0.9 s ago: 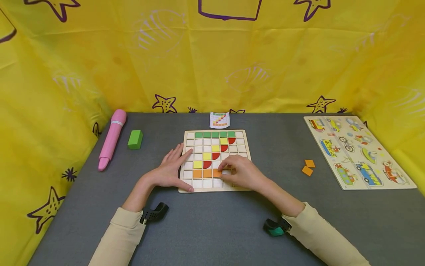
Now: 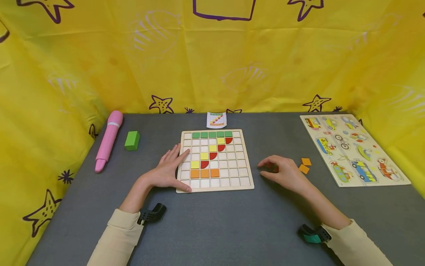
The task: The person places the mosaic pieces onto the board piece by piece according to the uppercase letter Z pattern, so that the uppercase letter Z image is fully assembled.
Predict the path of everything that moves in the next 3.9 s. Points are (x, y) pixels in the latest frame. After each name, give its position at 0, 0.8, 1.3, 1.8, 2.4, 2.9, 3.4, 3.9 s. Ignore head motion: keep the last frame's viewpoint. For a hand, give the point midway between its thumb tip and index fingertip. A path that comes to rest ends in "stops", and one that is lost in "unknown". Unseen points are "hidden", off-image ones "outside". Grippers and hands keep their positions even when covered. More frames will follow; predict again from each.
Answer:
orange square mosaic tile: (304, 169) (303, 169) (294, 169) (287, 168) (257, 167) (234, 171) (225, 172) (224, 172)
right hand: (259, 171) (295, 169) (291, 169) (284, 168) (254, 168) (231, 173) (221, 175) (222, 175)

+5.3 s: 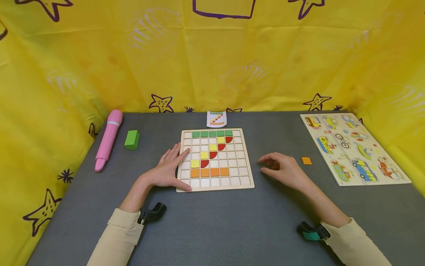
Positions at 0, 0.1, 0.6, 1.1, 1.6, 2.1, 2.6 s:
orange square mosaic tile: (306, 160) (306, 160) (306, 160) (297, 162) (285, 164) (277, 163) (249, 167)
right hand: (259, 167) (264, 166) (291, 162) (291, 162) (283, 165) (277, 164) (250, 167)

